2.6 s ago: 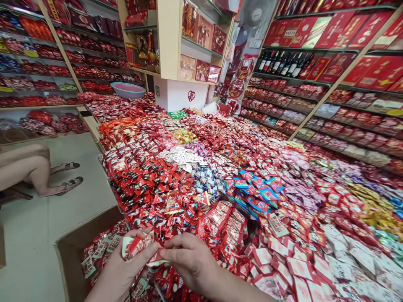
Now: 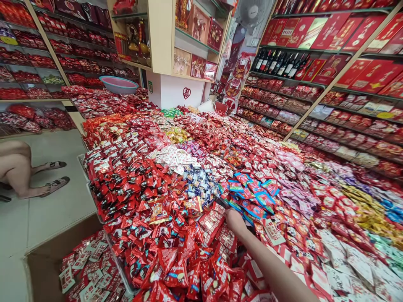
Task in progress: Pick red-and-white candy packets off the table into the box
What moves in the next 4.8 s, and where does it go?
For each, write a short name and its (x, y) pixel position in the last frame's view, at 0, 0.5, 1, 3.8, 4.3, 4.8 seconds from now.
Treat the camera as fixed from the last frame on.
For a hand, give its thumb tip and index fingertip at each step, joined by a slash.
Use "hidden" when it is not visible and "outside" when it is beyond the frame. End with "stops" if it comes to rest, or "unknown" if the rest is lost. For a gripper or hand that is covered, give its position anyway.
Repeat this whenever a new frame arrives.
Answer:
red-and-white candy packets: hidden hidden (111, 274) hidden hidden (98, 282)
right hand: (228, 215)/(226, 220) (227, 211)/(225, 214) (126, 293)/(132, 256) (221, 213)/(218, 212) unknown

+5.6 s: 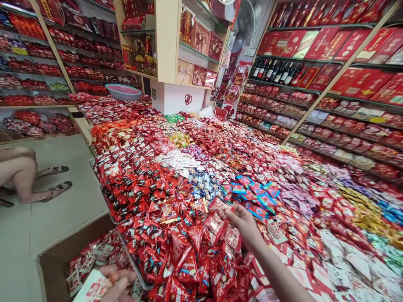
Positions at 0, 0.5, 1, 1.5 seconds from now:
red-and-white candy packet: (220, 208) (220, 218) hidden hidden
right hand: (224, 214)/(227, 215) (222, 221)/(225, 219) (179, 239)/(178, 226) (138, 267)/(139, 264)

